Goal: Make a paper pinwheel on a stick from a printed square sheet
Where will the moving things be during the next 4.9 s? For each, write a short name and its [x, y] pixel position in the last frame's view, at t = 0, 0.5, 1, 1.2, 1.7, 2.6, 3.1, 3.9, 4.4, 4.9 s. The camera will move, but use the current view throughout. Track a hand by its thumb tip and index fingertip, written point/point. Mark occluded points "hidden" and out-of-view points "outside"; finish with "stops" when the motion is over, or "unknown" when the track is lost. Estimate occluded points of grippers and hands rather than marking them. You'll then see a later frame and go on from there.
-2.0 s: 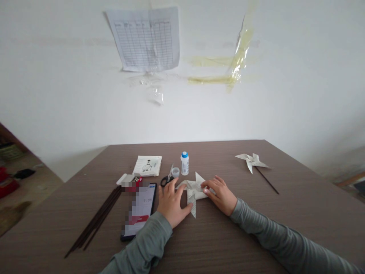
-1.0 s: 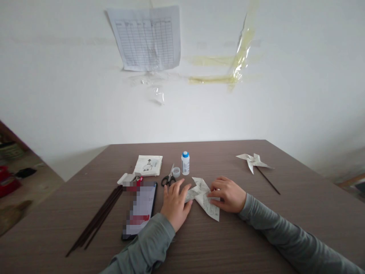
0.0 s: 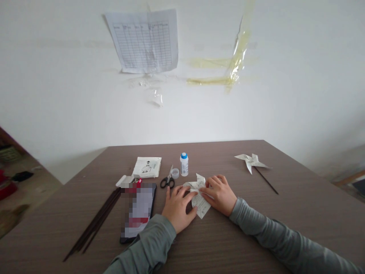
glue bottle with blue top: [184, 164] [184, 164] [184, 164] [184, 164] [184, 164] [184, 164] [184, 164] [191, 162] [211, 163] [211, 165]
left hand: [193, 208]/[197, 194] [194, 209]/[198, 194] [194, 208]/[196, 192] [194, 208]/[195, 192] [193, 208]/[194, 191] [190, 207]/[189, 189] stops
right hand: [202, 191]/[199, 192] [201, 194]/[198, 194] [201, 194]/[198, 190] [201, 194]/[196, 186] [201, 195]/[197, 192] [202, 190]/[198, 180] [194, 174]/[182, 168] [196, 170]/[184, 166] [216, 170]/[206, 167] [216, 170]/[205, 166]

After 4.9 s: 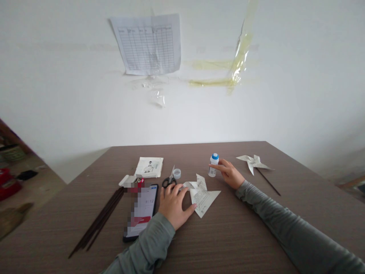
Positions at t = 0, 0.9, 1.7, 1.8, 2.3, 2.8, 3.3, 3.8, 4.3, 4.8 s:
glue bottle with blue top: [213, 165] [220, 167] [204, 178] [204, 178] [204, 179] [204, 178] [203, 178] [203, 179] [216, 169] [216, 172]
right hand: [218, 171]/[207, 166] [212, 169]/[212, 162] [195, 184]/[206, 187] [195, 185]/[205, 187] [196, 185]/[204, 187] [195, 185]/[204, 187] [195, 185]/[205, 187] [195, 185]/[205, 188] [207, 169]/[207, 176] [210, 173]/[206, 163]

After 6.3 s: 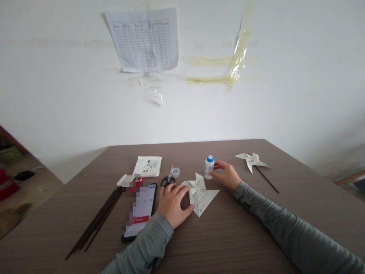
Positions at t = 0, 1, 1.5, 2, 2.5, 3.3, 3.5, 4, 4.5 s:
glue bottle with blue top: [209, 167] [186, 161] stops
left hand: [190, 206]/[190, 189] [181, 204]/[184, 187] [182, 203]/[184, 187] [189, 202]/[190, 188] stops
right hand: [208, 173]/[208, 166] [183, 167]/[184, 162] [189, 167]/[189, 158] [203, 187]/[199, 190] [201, 205]/[198, 201] [202, 199]/[197, 199] [207, 194]/[196, 199] [203, 196]/[198, 199] [201, 189]/[201, 193]

